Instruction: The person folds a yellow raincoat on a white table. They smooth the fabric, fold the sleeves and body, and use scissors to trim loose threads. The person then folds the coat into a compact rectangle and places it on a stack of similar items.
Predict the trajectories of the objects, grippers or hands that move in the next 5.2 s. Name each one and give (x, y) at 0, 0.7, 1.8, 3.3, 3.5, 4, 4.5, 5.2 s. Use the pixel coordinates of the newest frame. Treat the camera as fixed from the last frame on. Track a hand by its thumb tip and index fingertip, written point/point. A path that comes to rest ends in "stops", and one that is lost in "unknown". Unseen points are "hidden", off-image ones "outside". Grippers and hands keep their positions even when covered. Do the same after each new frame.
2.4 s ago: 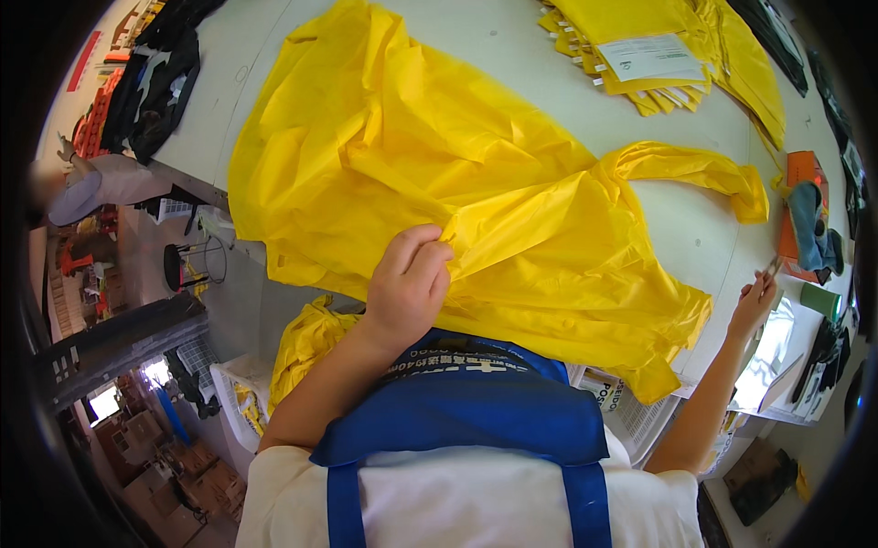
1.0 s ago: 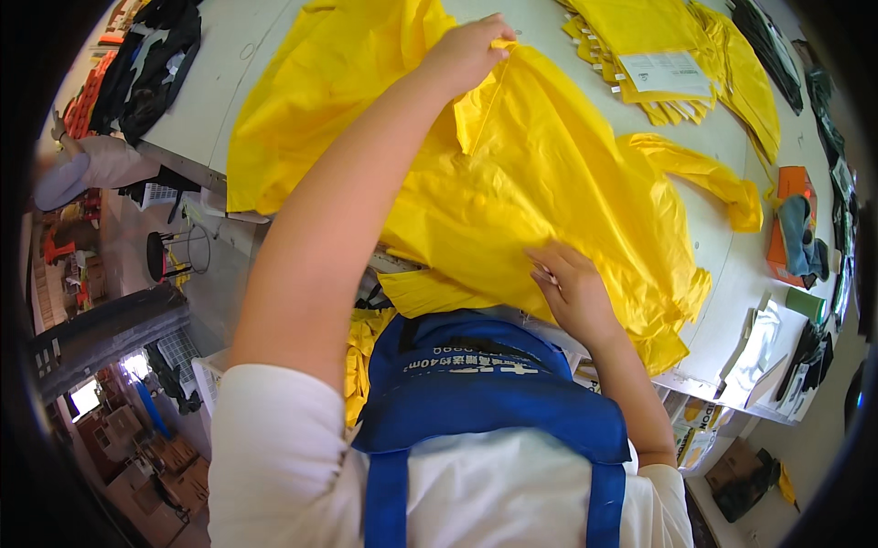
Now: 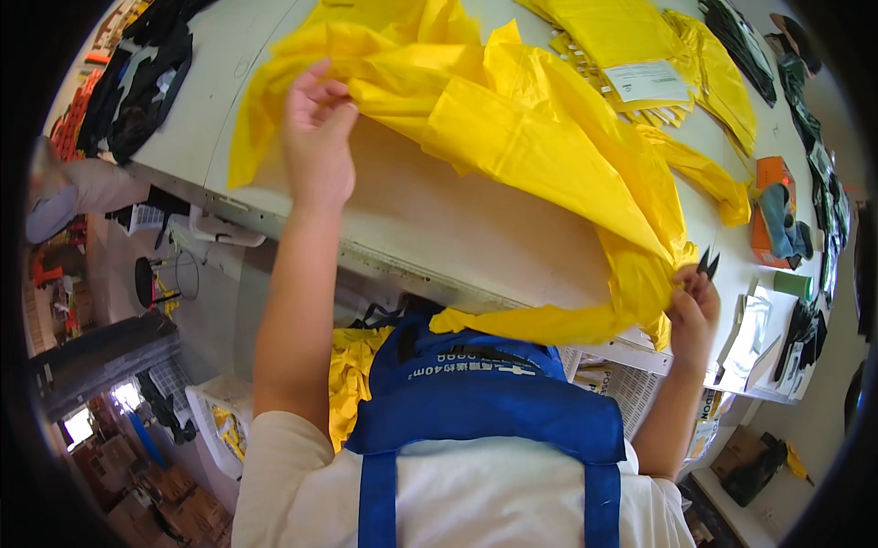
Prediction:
yellow raincoat: (494, 130) (517, 175) (520, 176) (530, 205) (482, 204) (423, 131) (453, 149) (461, 135)
small thread scissors: (707, 267) (697, 271) (622, 128) hidden hidden hidden hidden (713, 276)
left hand: (351, 106)/(329, 65) (523, 151)/(511, 125) (555, 203)/(552, 215) (379, 223)/(341, 191) (347, 246)/(331, 233) outside (265, 183)/(259, 195) (153, 126)/(153, 116)
right hand: (676, 292)/(676, 283) (688, 276)/(685, 275) (608, 146)/(607, 142) (721, 263)/(727, 267) (664, 272)/(675, 251) (749, 268)/(749, 240) (695, 267)/(672, 264) (793, 277)/(791, 263)

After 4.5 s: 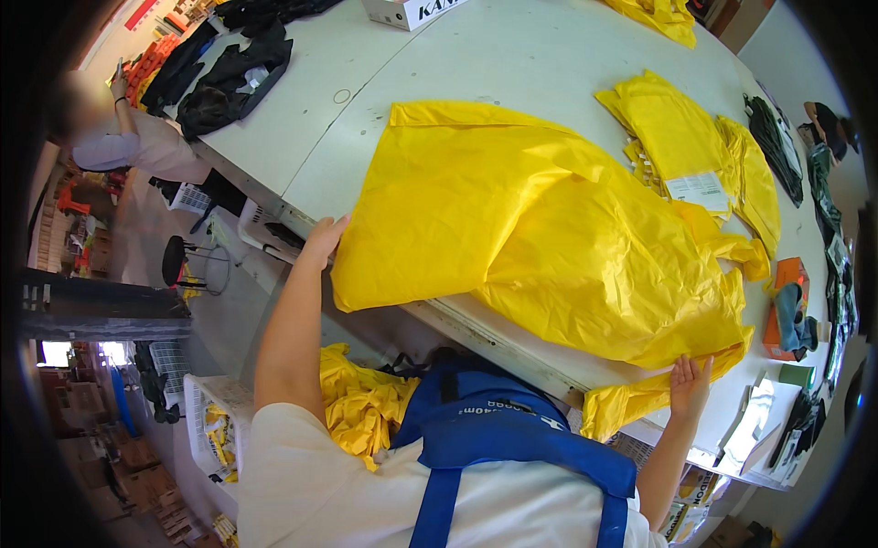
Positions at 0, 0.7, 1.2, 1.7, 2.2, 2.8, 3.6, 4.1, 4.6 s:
yellow raincoat: (535, 233) (541, 249) (582, 130) (642, 92) (569, 185) (564, 192) (542, 226) (576, 236) (591, 238)
left hand: (349, 216)/(334, 224) (254, 121)/(255, 110) unknown
right hand: (712, 357)/(693, 355) (794, 365)/(794, 353) unknown

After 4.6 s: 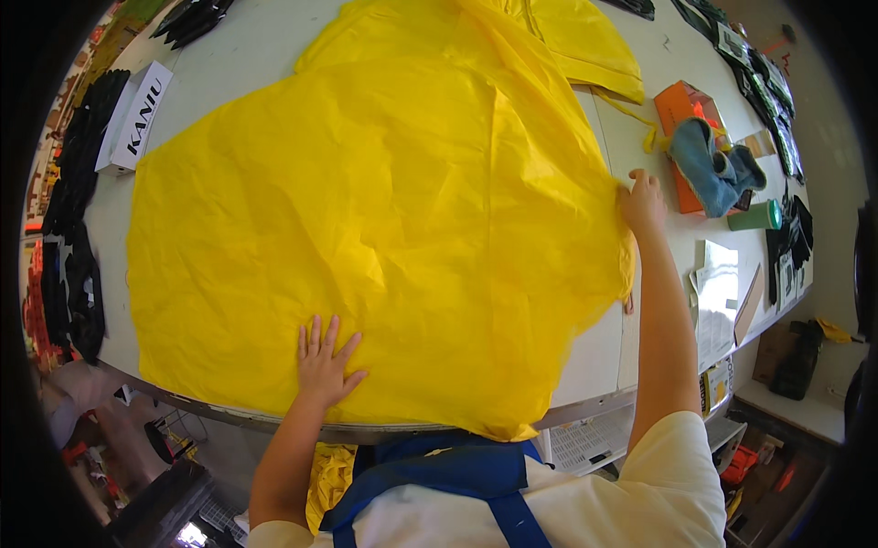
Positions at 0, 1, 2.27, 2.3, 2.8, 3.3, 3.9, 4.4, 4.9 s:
yellow raincoat: (391, 226) (389, 230) (404, 251) (403, 250) (406, 253) (408, 247) (408, 247) (395, 265) (377, 255)
small thread scissors: (628, 301) hidden (576, 169) (541, 160) (517, 149) (671, 249) stops
left hand: (366, 371)/(355, 335) (403, 296)/(402, 256) (488, 143)/(487, 144) (489, 144)/(488, 145) (489, 148)/(488, 146) (491, 321)/(503, 281) (502, 369)/(520, 340) (490, 378)/(503, 360) (432, 376)/(443, 357)
right hand: (619, 173)/(632, 163) (514, 158)/(523, 141) (571, 182)/(576, 169) (544, 172)/(549, 159) (524, 154)/(525, 143) (636, 272)/(647, 265) (620, 354)/(630, 347) (588, 443)/(591, 424) (596, 309)/(598, 279)

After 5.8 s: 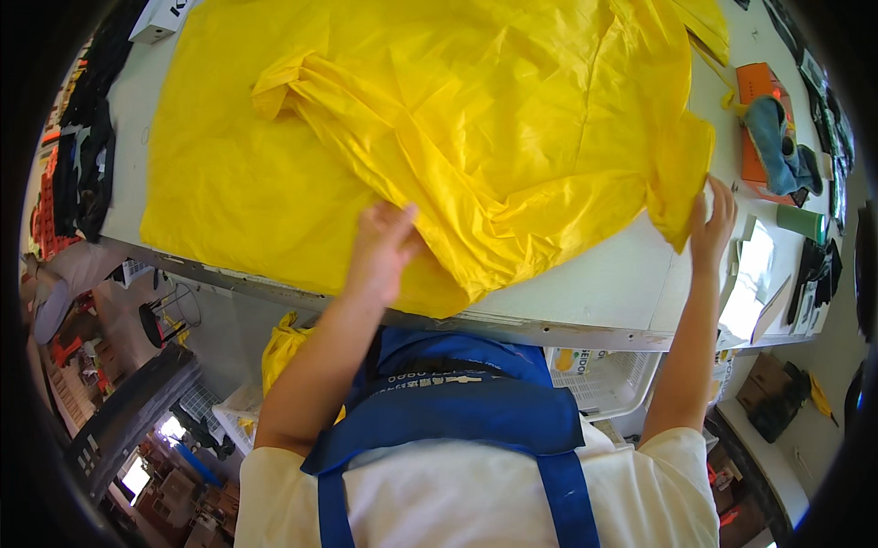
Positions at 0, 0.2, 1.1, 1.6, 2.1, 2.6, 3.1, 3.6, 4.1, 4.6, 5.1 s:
yellow raincoat: (432, 144) (429, 137) (411, 167) (399, 135) (418, 157) (420, 168) (421, 167) (443, 158) (426, 168) (426, 160) (420, 154)
small thread scissors: (729, 207) (729, 207) (729, 207) (729, 207) (729, 207) (729, 207) (729, 207) (733, 191) (663, 217) (486, 289) (572, 253)
left hand: (407, 207)/(403, 196) (376, 157)/(367, 138) (427, 140)/(417, 84) (328, 230)/(321, 186) (460, 254)/(466, 253) (455, 265)/(459, 261) (455, 267)/(461, 263) (452, 266)/(457, 255) (455, 268)/(450, 247) (459, 268)/(446, 237) (452, 272)/(443, 246)
right hand: (696, 195)/(711, 174) (641, 205)/(644, 178) (503, 269)/(498, 251) (478, 282)/(478, 252) (494, 273)/(492, 262) (479, 287)/(483, 274) (497, 277)/(500, 268) (715, 187)/(741, 197) (665, 230)/(654, 222) (500, 301)/(497, 269) (574, 264)/(581, 242)

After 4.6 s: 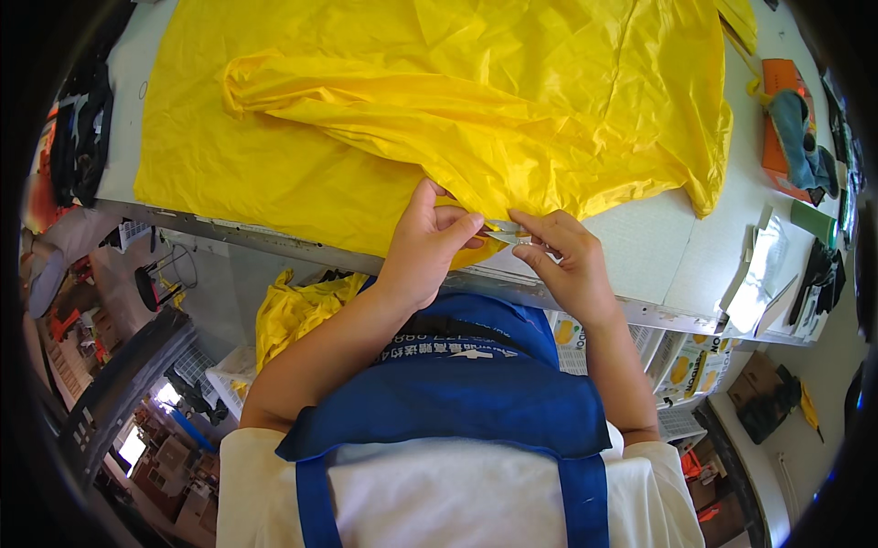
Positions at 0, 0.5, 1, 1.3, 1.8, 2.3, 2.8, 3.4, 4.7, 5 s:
yellow raincoat: (439, 110) (427, 103) (382, 61) (324, 41) (284, 60) (261, 62) (241, 61) (281, 51) (253, 61) (255, 75)
small thread scissors: (509, 233) (599, 207) (710, 289) (710, 289) (710, 289) (710, 289) (710, 289) (699, 91) (377, 251) (565, 150)
left hand: (474, 214)/(461, 181) (466, 220)/(455, 192) (289, 84)/(253, 75) (340, 165)/(289, 106) (287, 207)/(317, 174) (244, 175)/(266, 160) (302, 224)/(296, 165) (355, 235)/(378, 181) (356, 251)/(365, 197) (314, 237)/(301, 197)
right hand: (518, 254)/(516, 217) (595, 223)/(603, 202) (591, 187)/(619, 151) (403, 75)/(387, 73) (461, 151)/(447, 133) (468, 175)/(453, 156) (708, 206)/(735, 203) (682, 139)/(680, 71) (428, 273)/(403, 217) (572, 163)/(573, 100)

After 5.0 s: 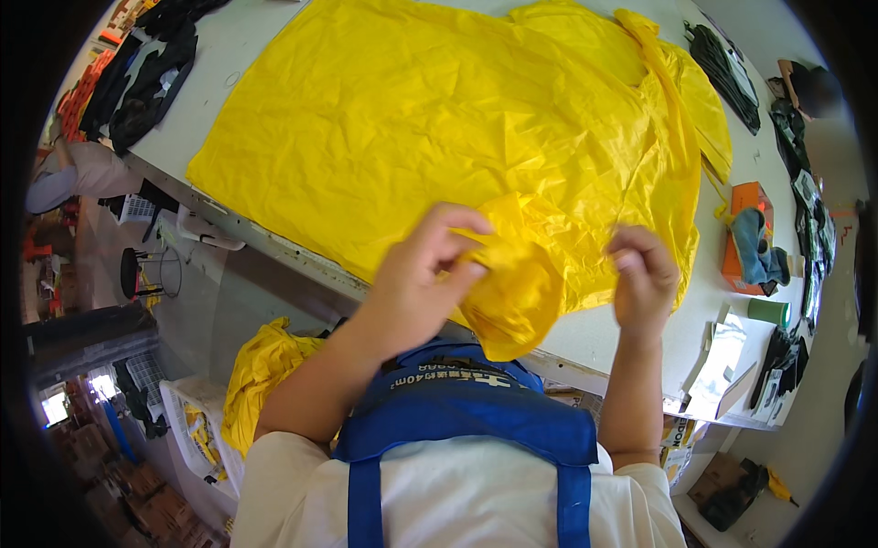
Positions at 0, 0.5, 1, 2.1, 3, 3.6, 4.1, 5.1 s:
yellow raincoat: (466, 151) (457, 168) (443, 163) (444, 169) (396, 170) (454, 156) (481, 180) (435, 186)
small thread scissors: (617, 244) (666, 357) stops
left hand: (461, 267)/(471, 237) (320, 226)/(314, 208) (301, 203)/(300, 193) (266, 177)/(250, 163) (213, 192)/(216, 186) (420, 201)/(426, 167) (428, 229)/(438, 193) (357, 133)/(365, 112)
right hand: (611, 253)/(615, 224) (636, 291)/(659, 285) (518, 314)/(509, 297) (550, 278)/(577, 253) (619, 327)/(620, 344) (636, 228)/(644, 228) (663, 304)/(665, 309) (566, 293)/(581, 267)

